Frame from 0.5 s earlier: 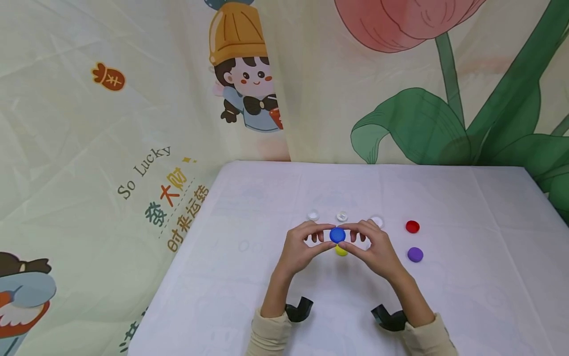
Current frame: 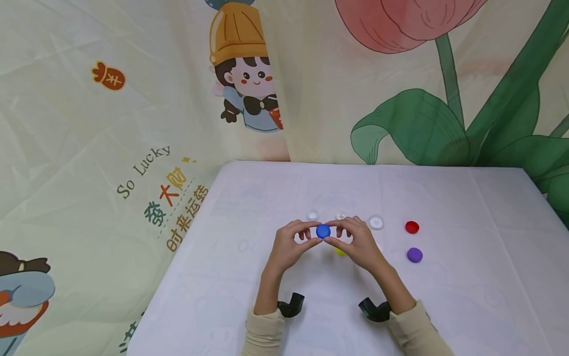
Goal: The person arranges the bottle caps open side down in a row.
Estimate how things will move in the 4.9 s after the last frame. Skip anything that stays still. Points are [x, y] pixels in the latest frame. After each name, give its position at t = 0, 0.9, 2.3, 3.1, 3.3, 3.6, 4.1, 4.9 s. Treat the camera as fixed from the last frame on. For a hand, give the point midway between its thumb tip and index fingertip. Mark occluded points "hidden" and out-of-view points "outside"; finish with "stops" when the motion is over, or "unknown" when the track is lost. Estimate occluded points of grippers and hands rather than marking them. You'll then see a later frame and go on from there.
blue bottle cap: [323, 231] [309, 240] [310, 245] [310, 245] [310, 245] [310, 245] [310, 245] hidden
small plain white bottle cap: [313, 216] [313, 216] [313, 216] [313, 215] [315, 216] [318, 209] [329, 204] [350, 225]
left hand: [306, 231] [292, 239] [290, 213] [295, 217] [297, 216] [300, 209] [309, 206] [330, 225]
right hand: [310, 231] [296, 240] [307, 212] [300, 214] [302, 215] [304, 209] [314, 206] [337, 226]

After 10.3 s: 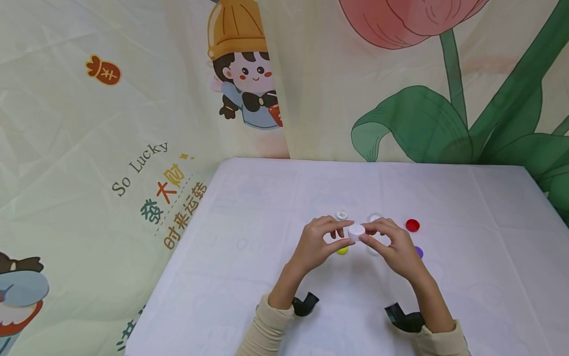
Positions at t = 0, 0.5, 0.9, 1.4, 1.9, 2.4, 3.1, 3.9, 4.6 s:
small plain white bottle cap: [357, 231] [353, 230] [341, 215] [321, 200] [316, 209] [317, 212] hidden hidden hidden
white bottle cap with printed code: hidden hidden [340, 218] hidden hidden hidden [344, 213] [347, 204] [354, 223]
left hand: [337, 232] [334, 230] [322, 216] [305, 200] [299, 210] [302, 210] [325, 211] [330, 204] [335, 224]
right hand: [344, 232] [340, 230] [328, 215] [309, 200] [304, 210] [306, 211] [331, 212] [332, 204] [342, 225]

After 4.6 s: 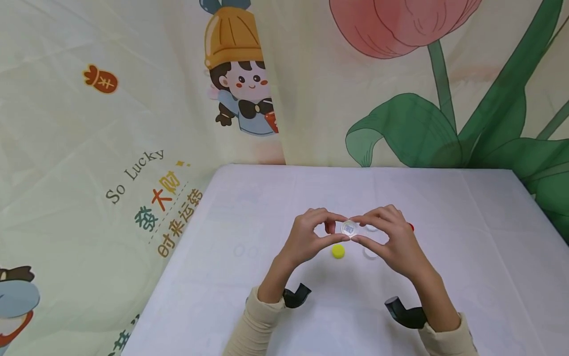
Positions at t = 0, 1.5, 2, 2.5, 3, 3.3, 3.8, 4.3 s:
white bottle cap with printed code: [349, 228] [352, 237] [354, 238] [355, 242] [354, 243] [355, 242] [355, 239] [354, 235]
left hand: [330, 229] [335, 237] [336, 237] [337, 240] [336, 240] [337, 240] [335, 241] [334, 234]
right hand: [338, 230] [340, 238] [341, 243] [342, 241] [341, 241] [341, 241] [341, 240] [340, 234]

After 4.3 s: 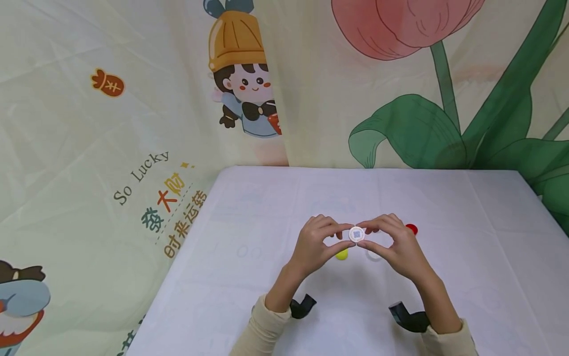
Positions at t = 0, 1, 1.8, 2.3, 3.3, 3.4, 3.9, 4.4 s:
white bottle cap with printed code: [357, 234] [342, 220] [343, 226] stops
left hand: [337, 235] [325, 220] [324, 221] [347, 215] [354, 225] [355, 223] [349, 223] [344, 233]
right hand: [342, 235] [328, 220] [333, 222] [357, 217] [358, 225] [358, 223] [356, 224] [352, 234]

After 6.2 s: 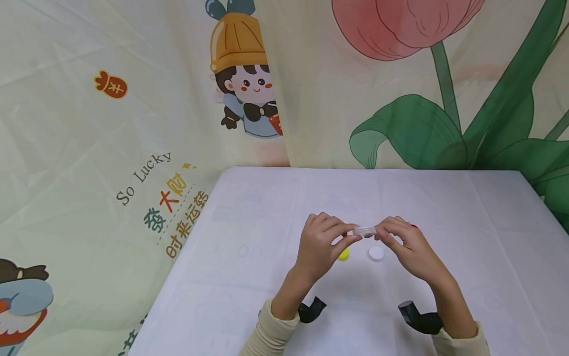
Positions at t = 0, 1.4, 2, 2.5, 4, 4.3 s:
large white bottle cap: [365, 232] [367, 234] [371, 216] [376, 214] hidden hidden
left hand: [342, 232] [345, 235] [351, 218] [356, 216] [376, 223] [391, 227]
right hand: [357, 234] [356, 233] [360, 217] [363, 215] [382, 219] [395, 222]

